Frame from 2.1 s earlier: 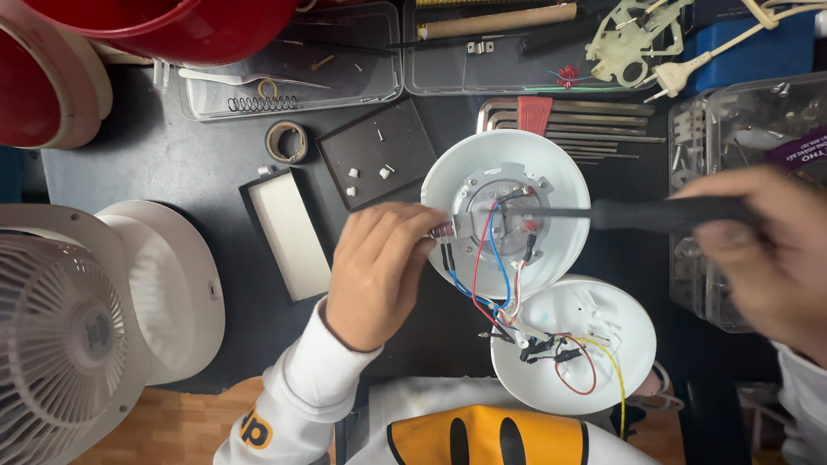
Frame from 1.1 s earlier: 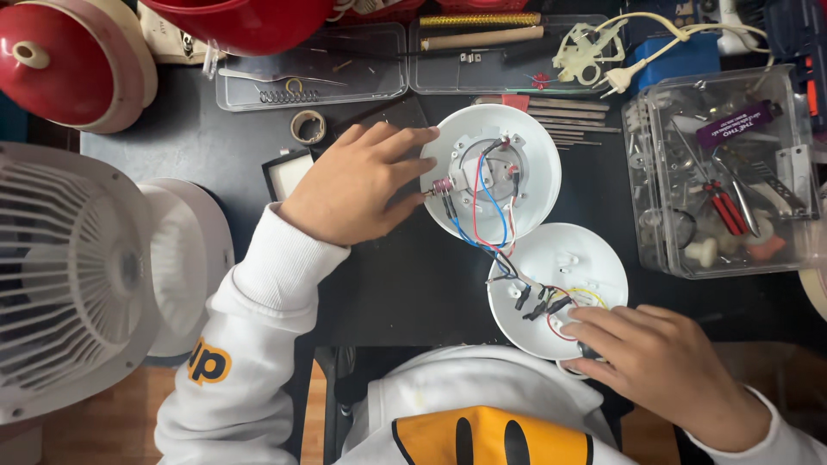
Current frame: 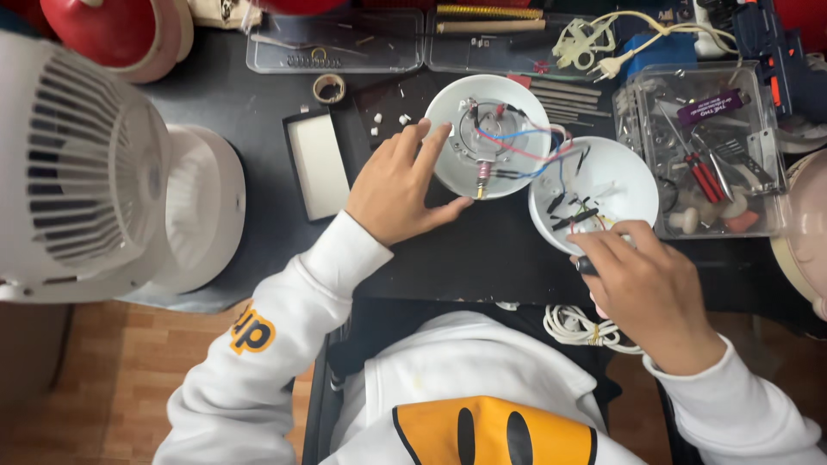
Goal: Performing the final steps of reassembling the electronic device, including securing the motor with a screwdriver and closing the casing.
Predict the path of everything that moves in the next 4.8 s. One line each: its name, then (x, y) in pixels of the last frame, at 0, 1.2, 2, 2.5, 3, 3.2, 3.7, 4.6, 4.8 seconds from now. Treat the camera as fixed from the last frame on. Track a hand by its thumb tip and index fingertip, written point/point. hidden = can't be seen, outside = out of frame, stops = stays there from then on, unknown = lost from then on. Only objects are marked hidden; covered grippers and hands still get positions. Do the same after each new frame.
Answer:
white bowl-shaped housing with metal plate and wires: (487, 137) (478, 155) (480, 159) (481, 163) (481, 161) (482, 163) (482, 160) (485, 163) (485, 166)
white round base cover with wiring: (593, 195) (592, 287) stops
black-handled screwdriver: (585, 265) (520, 221) (521, 225) (530, 232) (539, 234) (538, 230) (519, 207) (515, 187) (522, 192)
left hand: (469, 200)/(447, 124) (472, 215)/(443, 200) (477, 218)/(452, 208) (481, 219)/(447, 195) (477, 217)/(456, 195) (476, 218)/(459, 205) (479, 219)/(458, 201) stops
right hand: (597, 273)/(576, 240) (507, 213)/(504, 204) (504, 216)/(503, 215) (514, 221)/(505, 210) (510, 234)/(502, 204) (509, 227)/(506, 182) (507, 209)/(498, 176) (495, 198)/(497, 179) (496, 204)/(500, 182)

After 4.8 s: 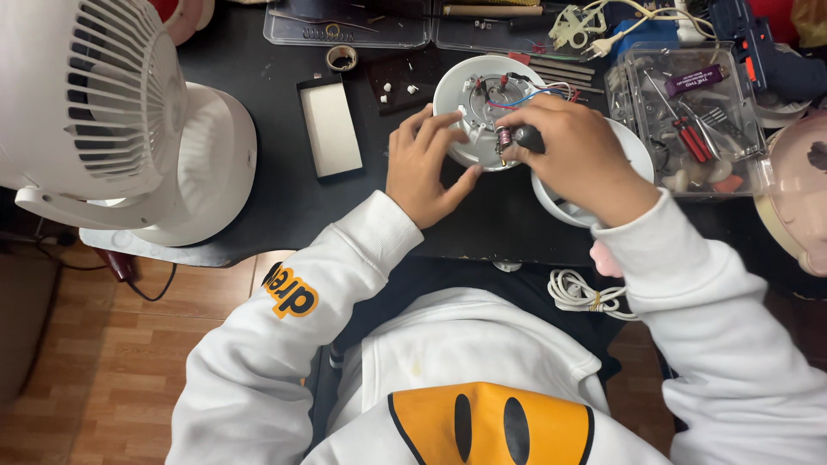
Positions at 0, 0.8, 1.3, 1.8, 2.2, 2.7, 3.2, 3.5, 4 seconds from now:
black-handled screwdriver: (526, 137) (557, 90) (549, 90) (548, 89) (548, 102) stops
left hand: (485, 168)/(463, 146) (472, 131)/(473, 75) (470, 129)/(471, 72) (472, 125)/(469, 70) stops
right hand: (501, 150)/(505, 128) (536, 130)/(526, 68) (525, 128)/(521, 72) (525, 120)/(521, 73) stops

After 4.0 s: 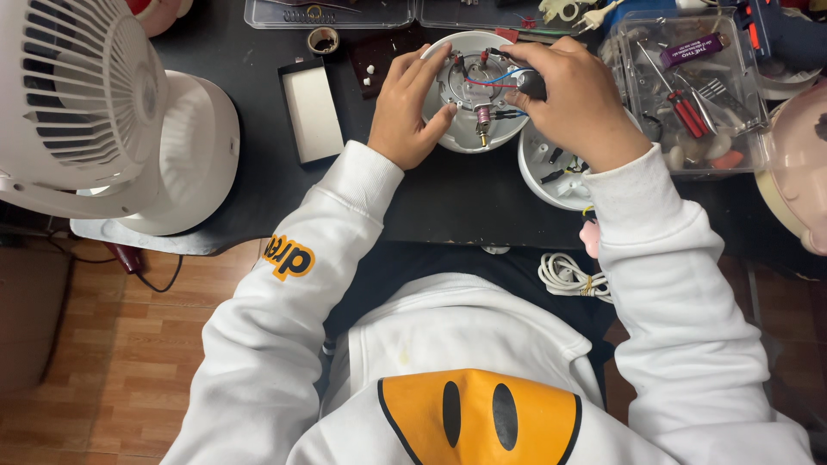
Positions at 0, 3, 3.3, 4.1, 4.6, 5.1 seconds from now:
white bowl-shaped housing with metal plate and wires: (476, 92) (480, 92) (475, 94) (475, 94) (476, 91) (442, 105)
white round base cover with wiring: (569, 158) (569, 158) (569, 158) (569, 158) (577, 156) (564, 138)
black-handled screwdriver: (530, 83) hidden (714, 21) (635, 79) (611, 96) (594, 87)
left hand: (455, 102)/(448, 47) (448, 98)/(440, 36) (350, 54)/(364, 43) (333, 71)/(344, 55) (449, 149)/(448, 68) (426, 142)/(404, 89)

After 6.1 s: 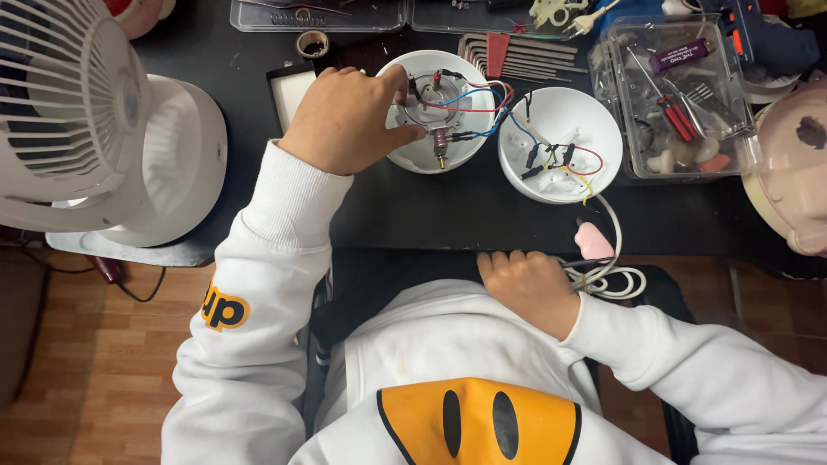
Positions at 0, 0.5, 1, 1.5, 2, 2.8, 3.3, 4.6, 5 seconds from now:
white bowl-shaped housing with metal plate and wires: (434, 111) (436, 114) (427, 112) (427, 112) (427, 112) (427, 109) (442, 108) (461, 111) (466, 109)
black-handled screwdriver: (569, 265) (506, 283) (522, 164) (533, 143) (492, 168) (475, 146) (476, 146) (462, 132) (460, 119)
small white plastic control knob: (477, 268) (465, 279) (463, 179) (423, 170) (419, 154) (432, 170) (433, 166) (408, 157) (408, 156)
left hand: (420, 134)/(394, 100) (422, 137)/(395, 102) (464, 159)/(448, 133) (424, 182)/(425, 160) (411, 167)/(421, 127) (428, 177)/(444, 158) (423, 171)/(435, 152) (409, 168)/(410, 131) (413, 168)/(409, 134)
right hand: (503, 264)/(499, 276) (482, 284)/(479, 272) (480, 169)/(479, 164) (492, 139)/(485, 118) (482, 165)/(462, 145) (454, 146)/(451, 124) (453, 142)/(452, 127) (485, 127)/(439, 125) (447, 139)/(433, 124)

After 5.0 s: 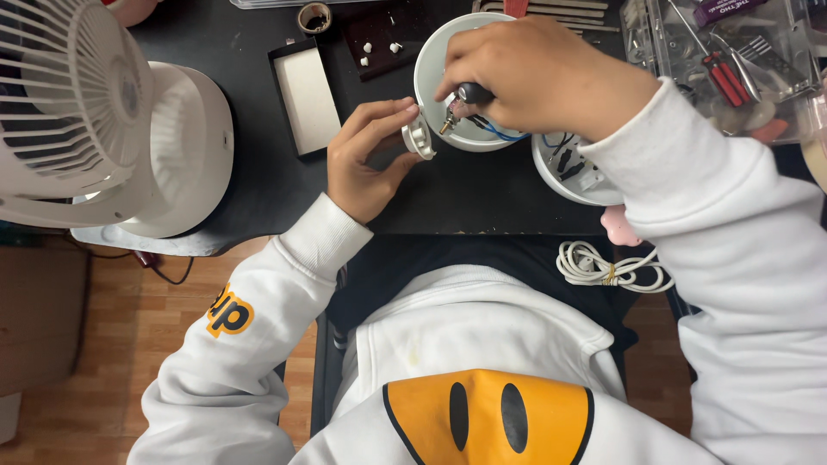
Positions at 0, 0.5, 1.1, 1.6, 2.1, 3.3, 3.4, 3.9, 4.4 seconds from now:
black-handled screwdriver: (473, 93) (457, 91) (465, 97) (467, 85) (460, 84) (438, 87) (432, 90) (432, 85) (427, 90)
small white plastic control knob: (417, 137) (415, 131) (422, 135) (404, 126) (411, 124) (412, 127) (409, 127) (401, 120) (412, 123)
left hand: (423, 150)/(416, 112) (420, 144)/(418, 108) (423, 145)/(424, 111) (409, 141)/(393, 99) (406, 140)/(415, 129) (426, 153)/(397, 127) (422, 154)/(388, 124) (414, 151)/(394, 116) (423, 150)/(400, 125)
right hand: (459, 115)/(444, 100) (451, 114)/(453, 110) (452, 123)/(439, 114) (458, 114)/(443, 114) (450, 108)/(438, 108) (432, 105)/(424, 105) (430, 108)/(419, 106) (431, 101)/(420, 101) (427, 104)/(424, 98)

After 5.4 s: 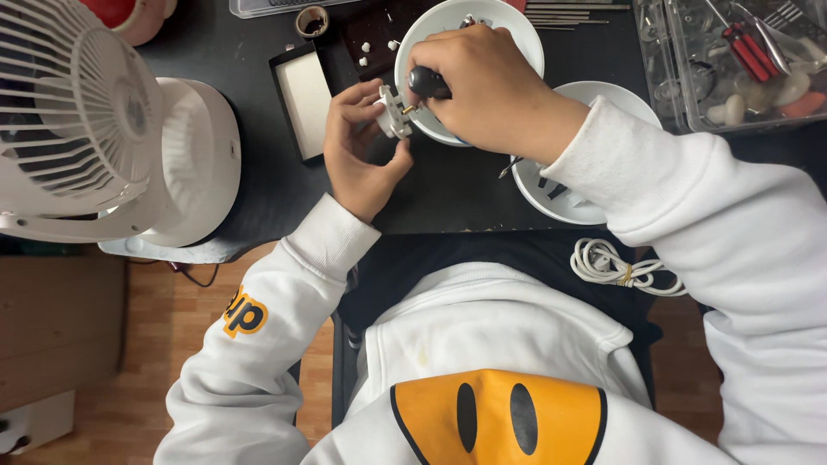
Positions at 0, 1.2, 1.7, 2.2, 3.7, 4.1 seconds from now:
white bowl-shaped housing with metal plate and wires: (469, 72) (453, 78) (461, 73) (474, 69) (505, 98) (503, 90)
black-handled screwdriver: (428, 83) (441, 59) (443, 52) (434, 73) (459, 15) outside
small white plastic control knob: (393, 114) (389, 107) (395, 99) (400, 96) (436, 35) (453, 39)
left hand: (406, 140)/(380, 118) (409, 129)/(386, 97) (415, 118)/(390, 88) (421, 116)/(396, 85) (437, 86)/(433, 1) (452, 81)/(447, 6)
right hand: (431, 94)/(419, 98) (420, 79)/(424, 85) (425, 80)/(430, 77) (429, 93)/(438, 80) (448, 42)/(452, 31) outside

